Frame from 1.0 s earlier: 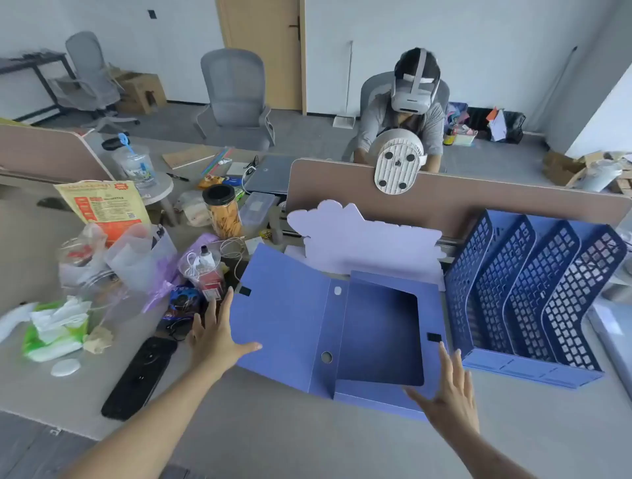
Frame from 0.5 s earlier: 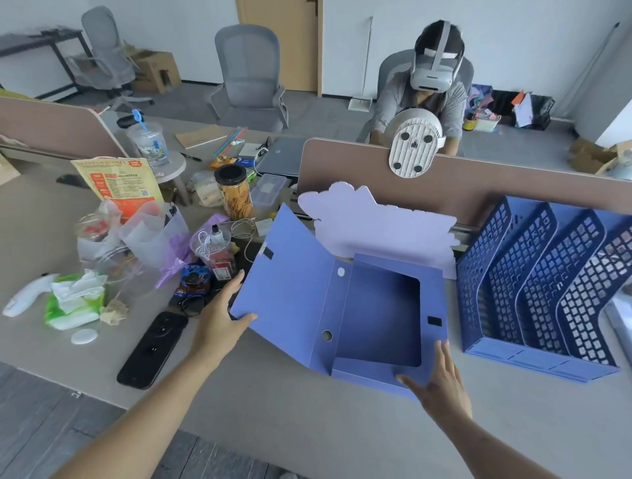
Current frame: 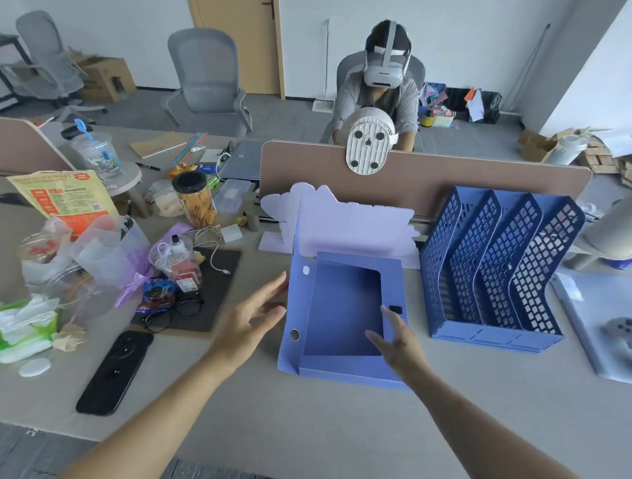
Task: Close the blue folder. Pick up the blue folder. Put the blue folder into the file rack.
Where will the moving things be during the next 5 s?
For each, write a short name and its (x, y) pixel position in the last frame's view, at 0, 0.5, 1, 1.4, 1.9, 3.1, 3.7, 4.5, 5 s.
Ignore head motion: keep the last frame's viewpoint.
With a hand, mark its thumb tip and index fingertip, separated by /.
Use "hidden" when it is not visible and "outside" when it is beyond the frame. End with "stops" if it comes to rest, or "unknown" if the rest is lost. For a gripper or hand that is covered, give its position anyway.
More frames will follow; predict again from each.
blue box folder: (341, 311) (343, 307) (353, 309) (357, 314) (359, 316) (351, 305) (435, 278) (551, 262) (522, 232)
left hand: (287, 308)/(286, 276) (332, 316)/(310, 287) (335, 337)/(314, 298) (343, 344)/(321, 300) (346, 348)/(326, 302) (343, 349)/(313, 277) (398, 330)/(381, 243) (565, 207)/(521, 169) (537, 204)/(513, 142)
right hand: (367, 333)/(382, 307) (346, 299)/(358, 265) (390, 333)/(397, 305) (399, 357)/(403, 325) (394, 364)/(406, 335) (383, 323)/(401, 300) (477, 282)/(526, 232) (573, 266)/(621, 247) (530, 252)/(588, 218)

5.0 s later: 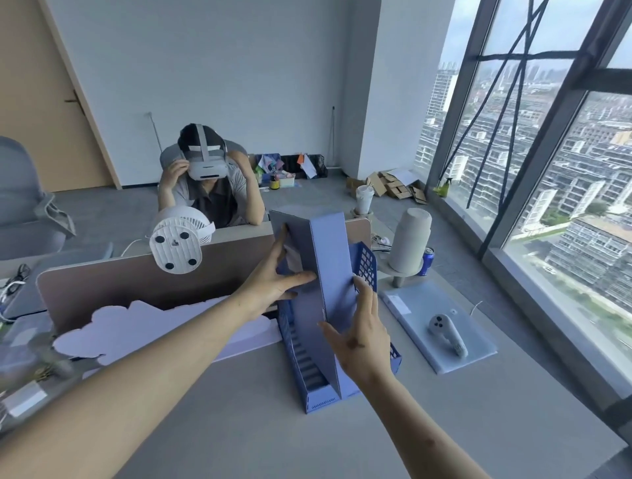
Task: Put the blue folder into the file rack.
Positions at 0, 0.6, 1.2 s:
left hand: (316, 274)/(287, 225) (319, 307)/(291, 234) (316, 321)/(295, 246)
right hand: (322, 321)/(349, 278) (315, 337)/(348, 296) (306, 347)/(339, 309)

